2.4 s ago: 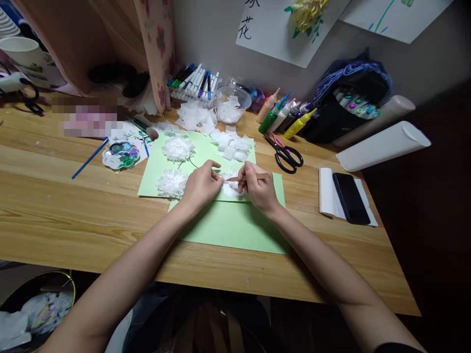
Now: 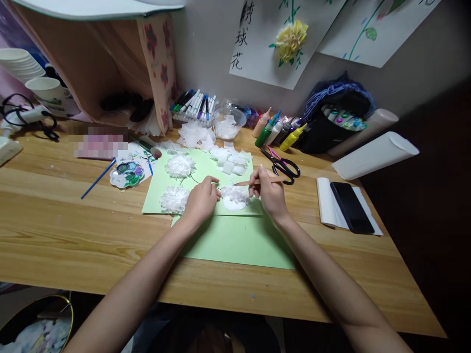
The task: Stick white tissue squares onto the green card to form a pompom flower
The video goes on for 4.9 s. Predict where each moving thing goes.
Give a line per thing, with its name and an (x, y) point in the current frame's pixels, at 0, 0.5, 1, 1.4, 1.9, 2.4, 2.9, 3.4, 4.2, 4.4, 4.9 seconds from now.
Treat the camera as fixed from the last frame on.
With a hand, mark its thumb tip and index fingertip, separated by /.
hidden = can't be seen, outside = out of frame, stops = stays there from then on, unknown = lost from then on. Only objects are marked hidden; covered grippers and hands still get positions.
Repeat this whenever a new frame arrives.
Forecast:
wooden craft stick: (258, 181) (240, 168) (256, 168) (251, 170) (258, 163) (264, 193) (250, 206) (248, 201) (253, 191) (251, 191) (248, 183)
white tissue square: hidden (229, 164) (232, 167) (226, 170) (218, 175) (233, 197) (231, 200) (232, 201) (232, 197) stops
left hand: (214, 186)/(220, 184) (210, 186)/(220, 181) (218, 179)/(221, 178) (218, 177)/(216, 166) (212, 173)/(214, 173) (225, 195)/(227, 197) (225, 193)/(226, 195) (224, 191)/(225, 192) (214, 186)/(219, 192) stops
right hand: (259, 165)/(250, 183) (233, 168)/(233, 169) (240, 168)/(248, 170) (234, 170)/(242, 170) (244, 164)/(251, 165) (262, 187)/(257, 197) (243, 200)/(247, 214) (243, 191)/(246, 209) (250, 176)/(246, 197) (247, 176)/(243, 198) (240, 168)/(240, 189)

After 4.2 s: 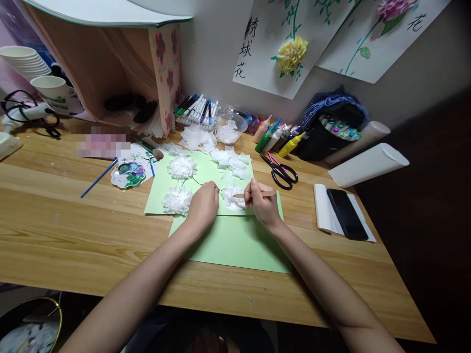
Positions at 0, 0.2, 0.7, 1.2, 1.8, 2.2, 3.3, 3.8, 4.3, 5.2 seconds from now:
wooden craft stick: (254, 195) (252, 195) (248, 187) (245, 204) (245, 202) (245, 197) (247, 196) (245, 186) (245, 192) (276, 194)
right hand: (251, 180)/(246, 201) (248, 180)/(243, 201) (241, 172)/(240, 193) (242, 194)/(244, 214) (240, 192)/(243, 211) (241, 185)/(242, 207) (242, 182)/(241, 203) (240, 171)/(239, 193) (236, 179)/(240, 201) (281, 183)/(274, 195)

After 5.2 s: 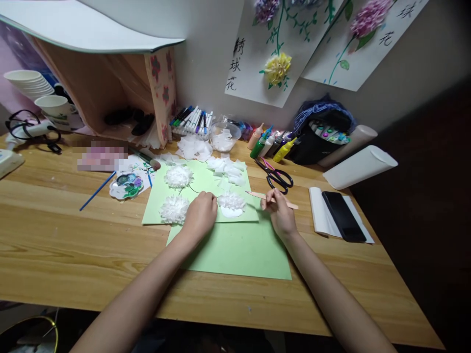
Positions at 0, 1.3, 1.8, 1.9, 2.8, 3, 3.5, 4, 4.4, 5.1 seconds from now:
wooden craft stick: (271, 200) (268, 199) (269, 201) (269, 200) (271, 201) (278, 212) (267, 222) (265, 218) (264, 210) (269, 211)
white tissue square: hidden (211, 168) (215, 178) (218, 182) (243, 215) (244, 218) (241, 213) (240, 209) stops
left hand: (214, 200)/(215, 205) (215, 179)/(213, 179) (212, 176)/(211, 178) (213, 177)/(212, 180) (241, 209)/(239, 212) (240, 212)/(239, 214) (239, 209)/(236, 210) (216, 189)/(217, 196) stops
right hand: (275, 189)/(269, 201) (277, 190)/(268, 201) (278, 191)/(267, 203) (279, 191)/(268, 203) (280, 190)/(269, 204) (286, 199)/(276, 219) (262, 213)/(263, 231) (262, 209)/(260, 226) (261, 196)/(258, 215) (268, 196)/(262, 215)

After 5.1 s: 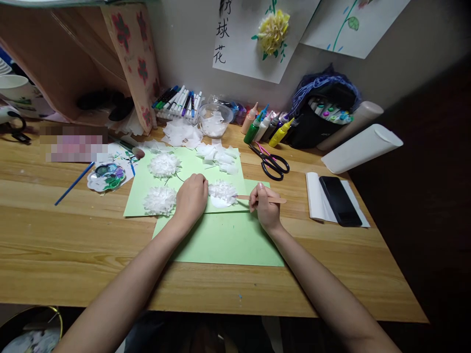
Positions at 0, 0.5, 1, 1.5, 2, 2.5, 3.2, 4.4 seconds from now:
wooden craft stick: (260, 199) (256, 203) (256, 194) (256, 200) (256, 194) (259, 198) (256, 195) (255, 185)
right hand: (259, 183)/(253, 204) (253, 188)/(250, 210) (251, 177)/(248, 198) (254, 185)/(249, 207) (252, 179)/(249, 200) (260, 182)/(252, 204) (252, 179)/(248, 201) (255, 178)/(250, 185)

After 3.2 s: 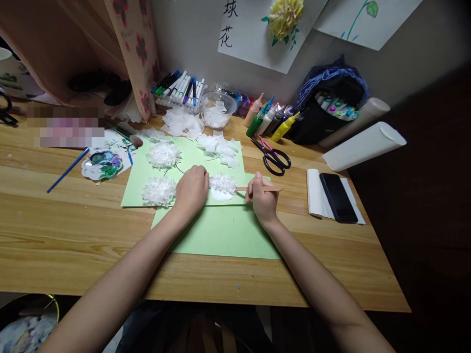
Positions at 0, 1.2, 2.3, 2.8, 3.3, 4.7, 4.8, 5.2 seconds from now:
wooden craft stick: (258, 188) (257, 179) (266, 185) (251, 201) (242, 203) (245, 200) (250, 203) (244, 208)
white tissue square: hidden hidden (233, 209) (218, 195) (219, 194) (221, 192) stops
left hand: (206, 174)/(206, 179) (203, 168)/(204, 169) (227, 204)/(227, 208) (209, 194)/(207, 198) (207, 191)/(206, 195) (210, 188)/(212, 191) stops
right hand: (255, 173)/(250, 194) (257, 171)/(252, 179) (268, 173)/(255, 184) (255, 195)/(244, 202) (243, 199)/(235, 208) (248, 194)/(238, 204) (253, 197)/(242, 209) (244, 204)/(236, 213)

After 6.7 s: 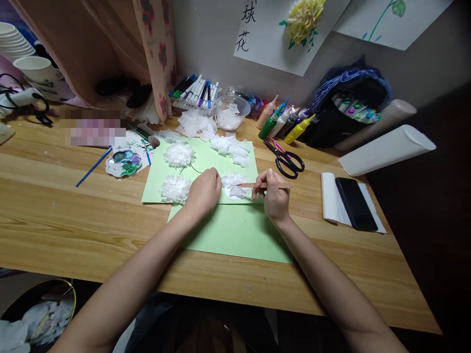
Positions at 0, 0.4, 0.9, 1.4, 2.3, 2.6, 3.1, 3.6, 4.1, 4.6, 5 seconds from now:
wooden craft stick: (264, 185) (256, 186) (258, 177) (252, 189) (252, 191) (254, 187) (253, 194) (251, 191) (251, 183) (255, 188) (250, 189)
left hand: (218, 178)/(219, 184) (218, 178)/(219, 183) (230, 190)/(222, 183) (228, 185)/(222, 183) (228, 185)/(223, 181) (229, 184)/(224, 179) (228, 185)/(224, 179) (220, 180)/(222, 174) (218, 179)/(221, 175) (217, 177)/(220, 175) (220, 180)/(220, 185)
right hand: (271, 169)/(258, 187) (257, 172)/(248, 188) (260, 159)/(252, 177) (255, 177)/(248, 195) (251, 181)/(248, 197) (255, 175)/(247, 192) (255, 184)/(248, 202) (252, 181)/(247, 198) (249, 169)/(244, 187) (259, 175)/(249, 193) (250, 177)/(243, 194)

